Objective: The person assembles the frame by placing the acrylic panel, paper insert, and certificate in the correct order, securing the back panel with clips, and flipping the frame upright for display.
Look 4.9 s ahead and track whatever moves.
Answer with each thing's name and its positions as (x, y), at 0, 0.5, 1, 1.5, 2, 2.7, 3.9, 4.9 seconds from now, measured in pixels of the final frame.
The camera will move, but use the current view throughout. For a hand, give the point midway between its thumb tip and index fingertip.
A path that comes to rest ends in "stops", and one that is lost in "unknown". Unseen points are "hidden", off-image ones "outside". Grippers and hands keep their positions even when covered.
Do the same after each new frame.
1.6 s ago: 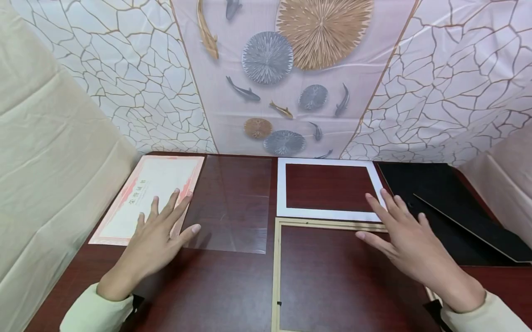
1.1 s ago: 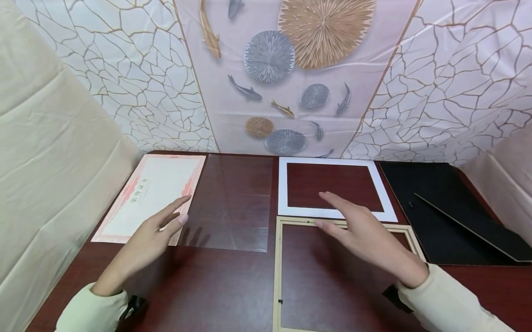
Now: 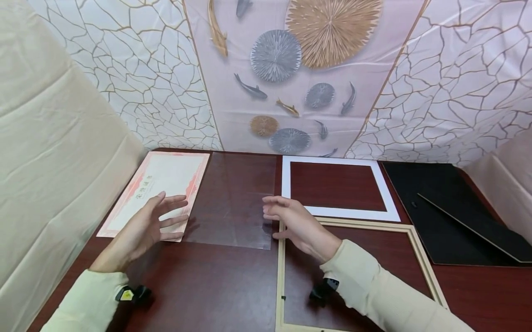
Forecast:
clear acrylic sheet: (236, 196) (236, 196) (236, 196) (236, 196) (236, 194) (235, 193) (236, 195) (261, 210)
left hand: (183, 195) (183, 196) (184, 197) (182, 199) (182, 199) (182, 199) (192, 208) (212, 217)
right hand: (270, 205) (271, 205) (275, 205) (280, 205) (283, 204) (281, 204) (280, 208) (319, 188)

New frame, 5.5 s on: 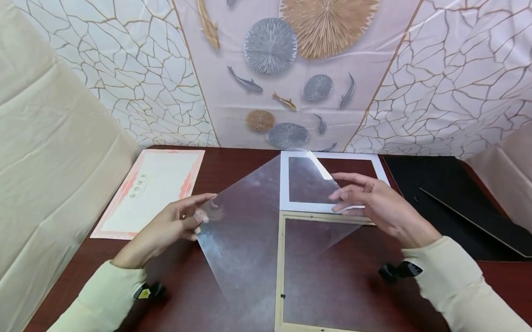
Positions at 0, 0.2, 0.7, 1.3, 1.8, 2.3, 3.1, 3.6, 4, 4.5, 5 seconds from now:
clear acrylic sheet: (276, 221) (289, 226) (334, 250) (360, 263) (363, 270) (364, 273) stops
left hand: (216, 206) (230, 206) (269, 206) (297, 206) (305, 211) (307, 214) (305, 216) stops
right hand: (341, 185) (354, 194) (401, 209) (427, 234) (431, 247) (430, 252) (428, 252) (430, 252) (426, 252) (436, 257) (431, 260)

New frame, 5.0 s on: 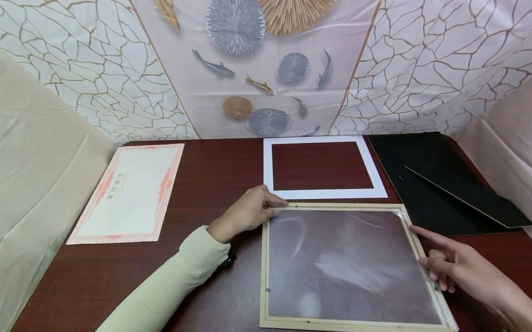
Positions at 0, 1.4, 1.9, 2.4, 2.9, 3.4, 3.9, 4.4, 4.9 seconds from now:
clear acrylic sheet: (347, 262) (342, 253) stops
light wooden picture frame: (346, 262) (342, 253) stops
left hand: (287, 208) (284, 237) (296, 278) (295, 278) (293, 277) (283, 262) (278, 253) (283, 257) (279, 274)
right hand: (416, 241) (413, 236) (414, 249) (408, 259) stops

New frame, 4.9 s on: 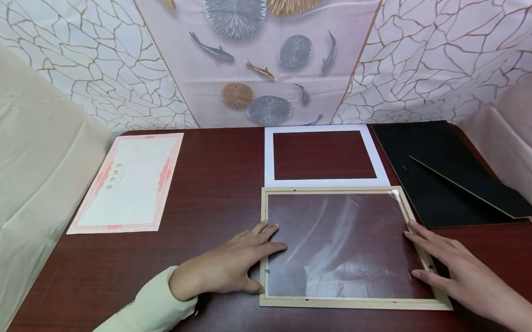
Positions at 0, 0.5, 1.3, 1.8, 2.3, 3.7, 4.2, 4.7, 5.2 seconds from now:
left hand: (280, 266) (277, 254) (272, 245) (271, 247) (275, 245) (273, 274) (273, 271) (273, 263) (270, 247)

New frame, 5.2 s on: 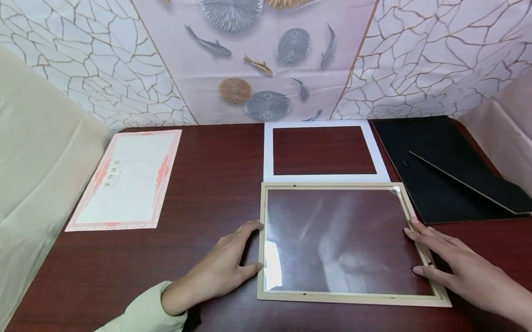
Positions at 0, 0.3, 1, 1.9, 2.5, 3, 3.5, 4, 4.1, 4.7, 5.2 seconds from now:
clear acrylic sheet: (343, 238) (342, 237) (341, 237) (329, 234) (329, 234) (329, 234) (329, 234) (329, 234) (329, 234) (329, 234) (324, 197)
light wooden picture frame: (343, 239) (343, 239) (343, 239) (343, 239) (343, 239) (343, 239) (343, 239) (343, 239) (343, 239) (334, 226) (325, 199)
white paper mat border: (322, 150) (322, 150) (322, 150) (322, 150) (322, 150) (322, 150) (321, 151) (324, 152) (325, 154) (336, 173) (329, 185)
left hand: (269, 244) (273, 251) (272, 254) (266, 266) stops
right hand: (411, 248) (412, 247) (411, 241) (349, 161) (341, 160) (339, 174) (339, 181) (342, 179) (345, 180) (358, 212) (353, 224)

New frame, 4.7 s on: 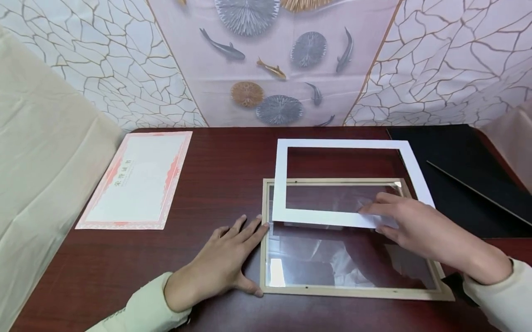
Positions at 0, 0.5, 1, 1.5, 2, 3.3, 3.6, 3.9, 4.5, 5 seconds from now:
clear acrylic sheet: (344, 235) (338, 206) (333, 199) stops
light wooden picture frame: (345, 235) (337, 207) (333, 200) stops
white paper mat border: (349, 181) (342, 194) (335, 198) (333, 195) stops
left hand: (271, 256) (268, 229) (266, 220) (266, 217) unknown
right hand: (372, 223) (366, 234) (361, 238) (357, 236) (353, 234) (373, 235) (394, 221) (395, 223) (397, 213) (375, 178)

